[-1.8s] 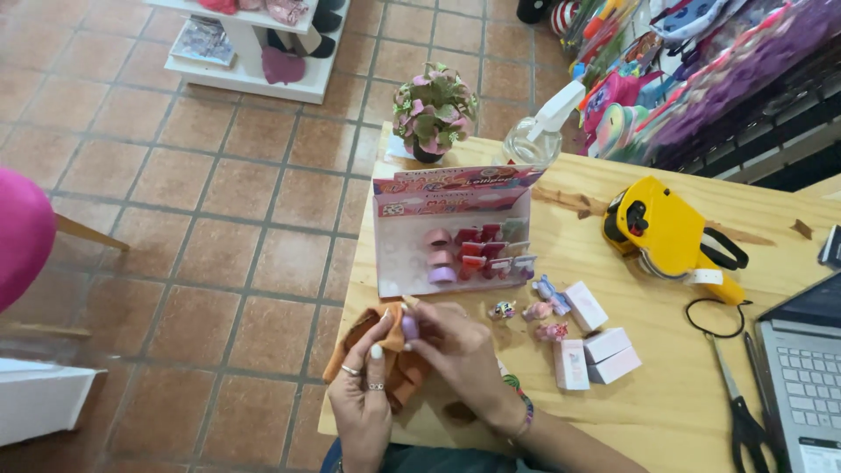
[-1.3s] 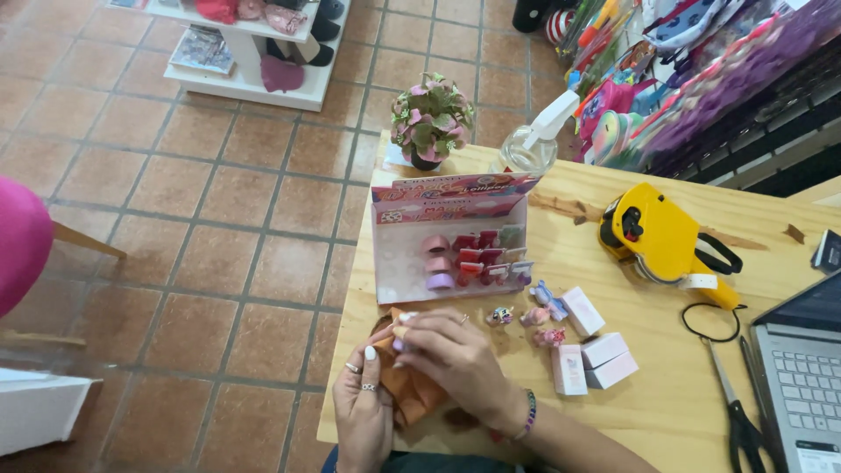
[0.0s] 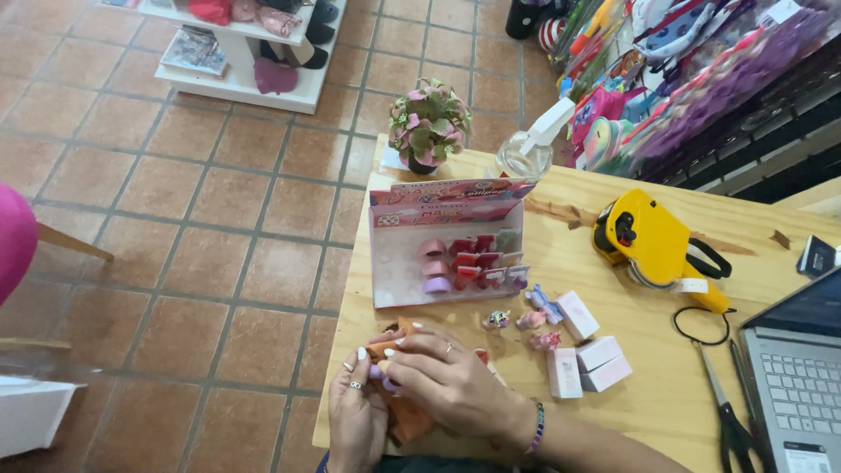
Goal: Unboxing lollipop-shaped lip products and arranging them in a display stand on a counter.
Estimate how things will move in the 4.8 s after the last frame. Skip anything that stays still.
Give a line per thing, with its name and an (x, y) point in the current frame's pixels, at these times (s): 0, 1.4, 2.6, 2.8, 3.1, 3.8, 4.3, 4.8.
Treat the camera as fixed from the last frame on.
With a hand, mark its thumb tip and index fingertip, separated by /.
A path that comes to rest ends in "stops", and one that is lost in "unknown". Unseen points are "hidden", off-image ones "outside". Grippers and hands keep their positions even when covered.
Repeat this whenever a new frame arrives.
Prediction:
orange cloth: (405, 394) (404, 373) stops
purple lollipop lip product: (384, 376) (443, 331) hidden hidden hidden (402, 274) stops
left hand: (365, 350)/(391, 333) (427, 352)/(422, 335) (439, 340)/(436, 322) (440, 343)/(436, 323) (440, 344)/(436, 322) (419, 329)/(413, 324) (423, 328)/(412, 317) (400, 298)/(392, 273)
right hand: (401, 387)/(386, 370) (455, 342)/(449, 316) (452, 231)/(441, 234) (450, 230)/(440, 234) (452, 232)/(443, 236) (405, 272)/(414, 270) (410, 282)/(416, 281) (412, 280)/(393, 251)

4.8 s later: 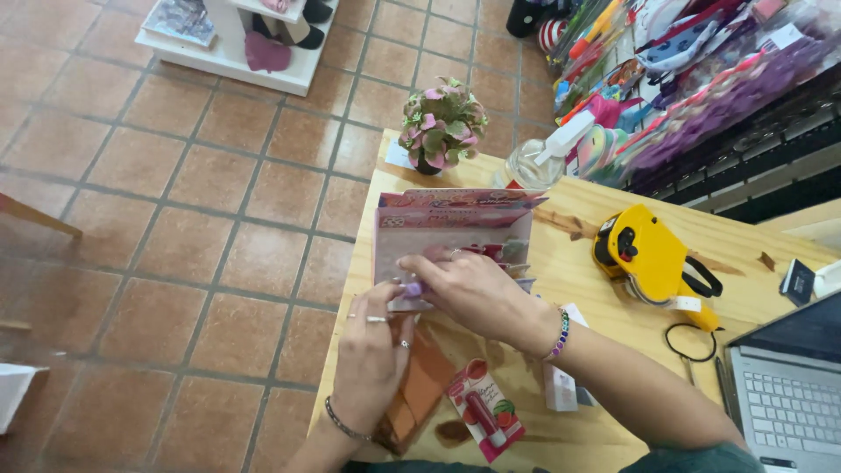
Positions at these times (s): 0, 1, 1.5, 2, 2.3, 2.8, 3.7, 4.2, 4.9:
left hand: (408, 313)/(401, 287) (409, 302)/(422, 283) (405, 299)/(422, 282) (406, 296)/(414, 280) (406, 290)/(394, 287) (402, 292)/(403, 293) (407, 283)/(410, 265) (404, 292)/(401, 292) (395, 297)/(404, 302)
right hand: (420, 293)/(403, 263) (449, 295)/(444, 279) (575, 314)/(581, 303) (617, 362)/(626, 361) (628, 395)/(637, 391) (584, 417)/(585, 409) (581, 387)/(592, 381) stops

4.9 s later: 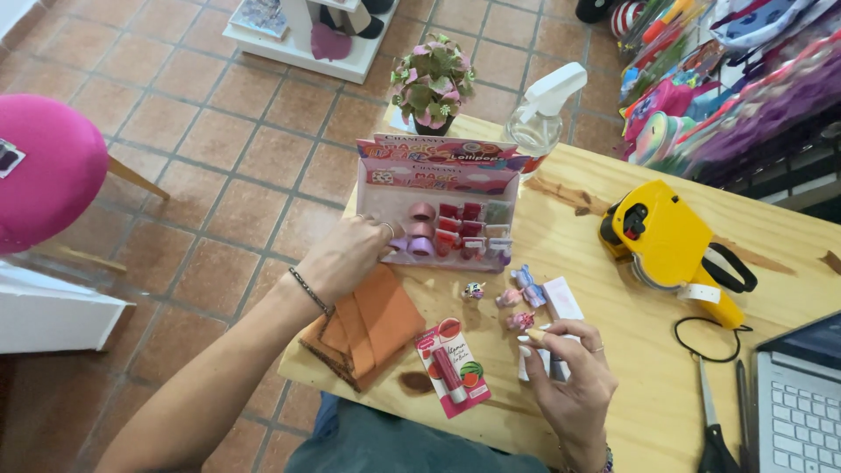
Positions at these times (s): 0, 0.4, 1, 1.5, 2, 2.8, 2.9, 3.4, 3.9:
purple lollipop lip product: (397, 243) (385, 233) (447, 348) (463, 344) (461, 344) (460, 347) stops
pink lollipop lip product: (422, 213) (422, 213) (422, 213) (425, 212) (425, 216) (425, 211) (425, 210) (398, 243) (396, 246)
left hand: (373, 245)/(381, 250) (380, 241)/(383, 231) (439, 349)/(449, 311) (422, 221)/(430, 202) (431, 231)/(427, 226) (432, 231)/(424, 228) (428, 230)/(422, 215) (379, 249)/(397, 238) (385, 248)/(373, 255)
right hand: (528, 346)/(540, 336) (532, 343)/(539, 334) (454, 367)/(469, 325) (469, 360)/(490, 327) (466, 362)/(486, 328) (463, 364)/(481, 332) stops

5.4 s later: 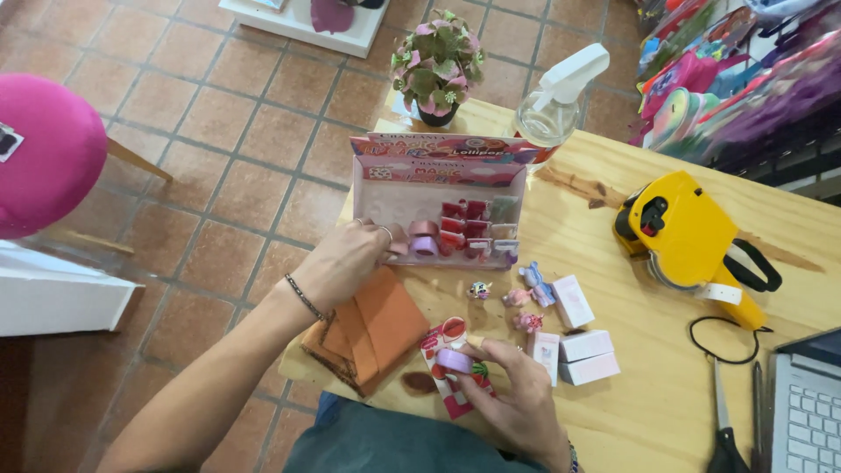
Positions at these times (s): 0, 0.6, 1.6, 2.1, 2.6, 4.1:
purple lollipop lip product: (455, 359) (458, 359) (470, 348) (479, 352) (594, 354) hidden
left hand: (374, 251)/(373, 260) (406, 249)/(395, 243) (396, 256)/(404, 241) (390, 253)/(394, 223) (226, 324)/(212, 326) (416, 235)/(419, 225)
right hand: (460, 377)/(480, 343) (464, 374)/(483, 344) (477, 361)/(486, 341) (481, 363)/(489, 337) (592, 370)/(625, 353) (424, 295)/(424, 233)

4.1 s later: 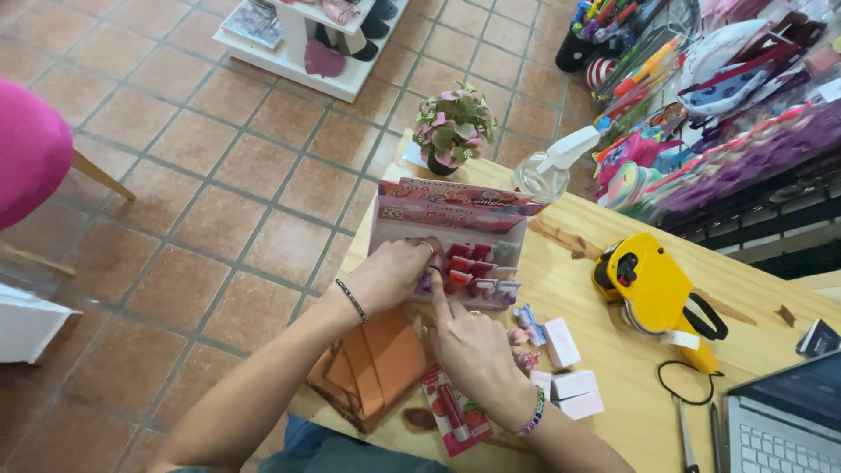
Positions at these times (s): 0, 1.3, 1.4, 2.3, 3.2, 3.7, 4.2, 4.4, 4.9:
pink lollipop lip product: (434, 256) (430, 256) (427, 255) (425, 253) (417, 256) (407, 261) (397, 265) (393, 267) (405, 263)
left hand: (424, 273)/(427, 263) (424, 270)/(427, 271) (425, 267)/(421, 259) (427, 265)/(419, 256) (415, 253)/(428, 247) (382, 386)/(403, 357) (392, 341)/(400, 321) (389, 279)/(405, 258) (402, 262)/(414, 256)
right hand: (432, 330)/(437, 271) (450, 327)/(436, 271) stops

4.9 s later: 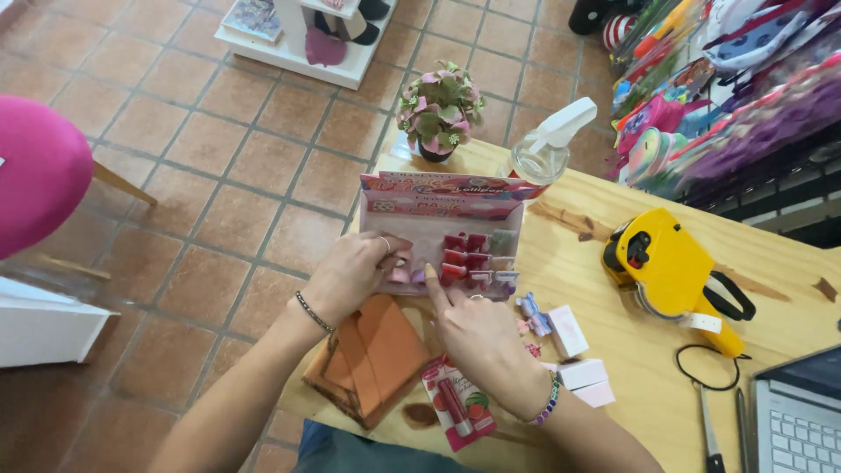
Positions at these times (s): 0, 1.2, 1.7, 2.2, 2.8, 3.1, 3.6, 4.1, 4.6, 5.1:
purple lollipop lip product: hidden hidden (500, 314) (424, 269) (417, 257) (418, 257) (418, 261) (415, 262) (416, 269) (417, 276)
left hand: (395, 257)/(408, 250) (397, 274)/(397, 275) (373, 248)/(380, 224) (397, 285)/(394, 241) (399, 311)/(391, 270) (398, 312)/(391, 268) (407, 310)/(399, 257) (403, 298)/(401, 253) (395, 289)/(403, 255) (393, 280)/(405, 255)
right hand: (443, 319)/(430, 267) (458, 322)/(430, 267) (483, 298)/(469, 279) (438, 273)/(430, 252) (432, 259)/(421, 237) (433, 260)/(426, 245) (427, 259)/(429, 260) (425, 259)/(433, 267) (426, 266)/(434, 268) (425, 280)/(421, 264)

